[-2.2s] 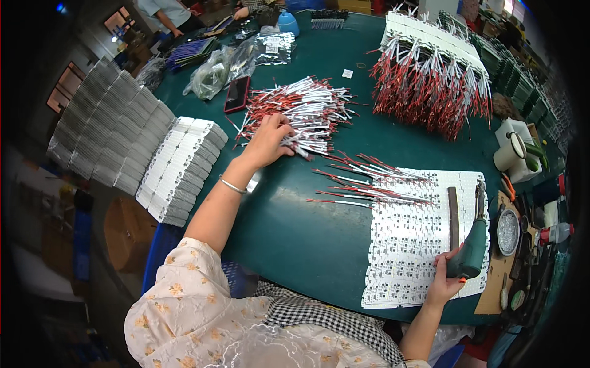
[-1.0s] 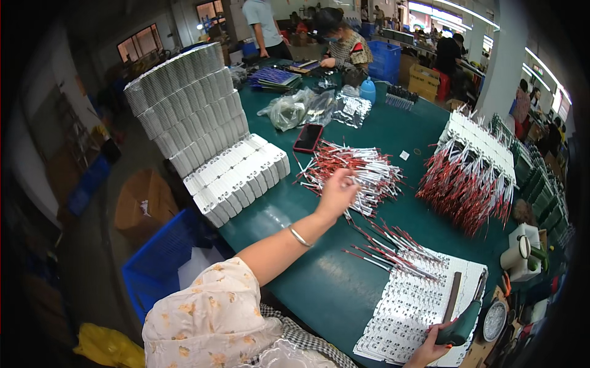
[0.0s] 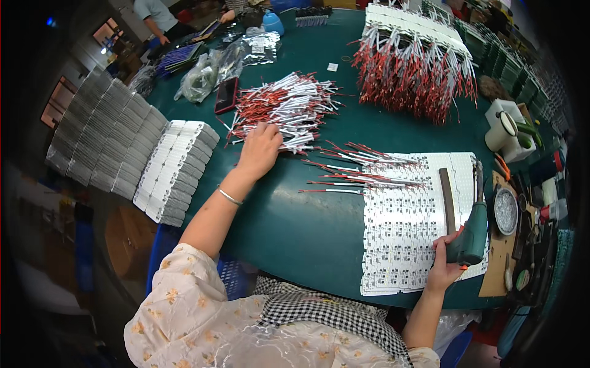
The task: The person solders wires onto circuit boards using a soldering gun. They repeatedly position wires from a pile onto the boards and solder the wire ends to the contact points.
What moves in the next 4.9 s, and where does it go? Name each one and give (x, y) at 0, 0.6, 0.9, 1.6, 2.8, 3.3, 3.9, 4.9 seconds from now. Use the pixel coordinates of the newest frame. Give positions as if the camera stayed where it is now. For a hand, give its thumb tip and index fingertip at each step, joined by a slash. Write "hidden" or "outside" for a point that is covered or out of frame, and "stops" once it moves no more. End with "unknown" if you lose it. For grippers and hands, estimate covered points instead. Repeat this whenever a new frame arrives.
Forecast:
green soldering gun: (475, 227) (471, 229) (478, 225) (479, 228) (516, 282) (522, 305) (462, 270) (399, 263)
small bundle of red and white wires: (270, 136) (241, 126) (234, 147) (248, 170) (252, 163) (262, 167) (332, 210) (342, 239)
left hand: (277, 148)/(278, 140) (244, 121)/(249, 124) (245, 145)/(241, 138) (255, 178)/(253, 170) (264, 152)/(252, 133) (282, 155)/(276, 144) (349, 220)/(346, 214) (354, 245)/(364, 243)
right hand: (441, 242)/(461, 225) (438, 244)/(456, 227) (443, 241)/(461, 224) (444, 243)/(462, 226) (478, 291)/(490, 277) (471, 326)/(507, 292) (424, 303)/(444, 272) (365, 285)/(406, 264)

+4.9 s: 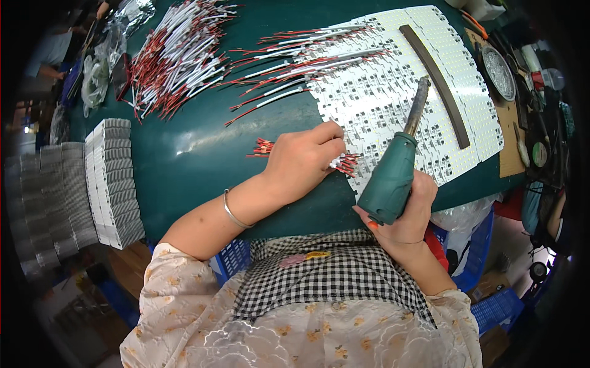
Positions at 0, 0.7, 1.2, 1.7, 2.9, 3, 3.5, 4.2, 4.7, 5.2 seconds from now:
green soldering gun: (396, 164) (426, 180) (427, 183) (512, 183) (430, 157) (424, 156) (416, 152) (442, 161) (427, 168) (415, 178)
small bundle of red and white wires: (309, 157) (309, 166) (311, 175) (306, 161) (283, 133) stops
left hand: (327, 159)/(339, 152) (325, 174)/(349, 156) (329, 187)/(354, 163) (326, 167)/(341, 148) (294, 130)/(314, 119) (295, 130)/(315, 118) (290, 135)/(319, 115) (288, 133)/(320, 116) (288, 133)/(320, 121) (289, 134)/(322, 121)
right hand: (364, 204)/(408, 164) (379, 202)/(406, 180) (380, 205)/(405, 192) (466, 227)/(488, 172) (416, 212)/(415, 168) (407, 213)/(409, 175) (399, 203)/(403, 175) (419, 212)/(421, 177) (405, 222)/(406, 186) (392, 228)/(400, 206)

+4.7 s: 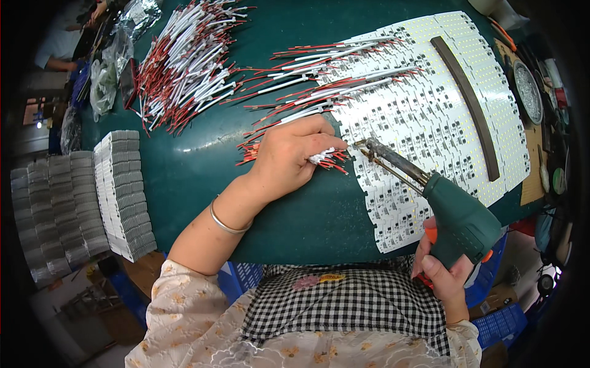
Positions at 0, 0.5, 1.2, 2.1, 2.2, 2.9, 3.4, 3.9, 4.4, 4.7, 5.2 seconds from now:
green soldering gun: (452, 202) (438, 210) (510, 187) (468, 189) (469, 188) (454, 187) (462, 187) (470, 200) (452, 203) (446, 210) (520, 187)
small bundle of red and white wires: (298, 155) (300, 157) (290, 142) (304, 153) (302, 153) (305, 154) (305, 156) (304, 149) stops
left hand: (306, 155)/(341, 145) (307, 156)/(343, 145) (306, 134)/(325, 123) (316, 148)/(348, 134) (313, 147)/(345, 133) (316, 150)/(348, 134) (317, 150)/(347, 132) (312, 151)/(346, 137) (312, 153)/(347, 140) (314, 152)/(350, 140) (319, 149)/(348, 138)
right hand: (422, 258)/(427, 219) (408, 261)/(419, 238) (473, 247)/(478, 195) (437, 248)/(446, 202) (436, 248)/(446, 202) (423, 245)/(433, 208) (425, 244)/(436, 205) (439, 256)/(448, 214) (420, 257)/(430, 225) (412, 265)/(425, 233) (482, 248)/(489, 199)

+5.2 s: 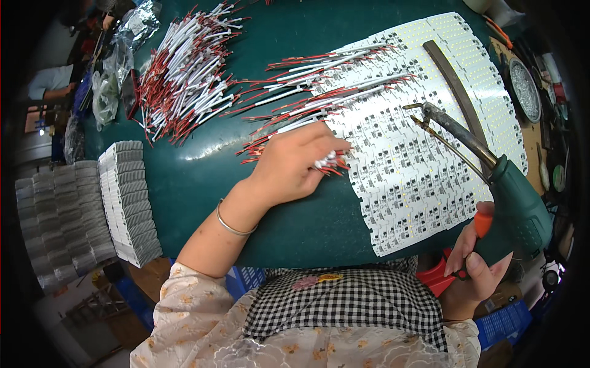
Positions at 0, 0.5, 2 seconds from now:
green soldering gun: (513, 190) (483, 192) (452, 184)
left hand: (315, 157)/(343, 147) (317, 147)/(350, 129) (318, 156)/(352, 135)
right hand: (474, 252)/(483, 202) (453, 250)/(459, 203) (423, 243)/(433, 202)

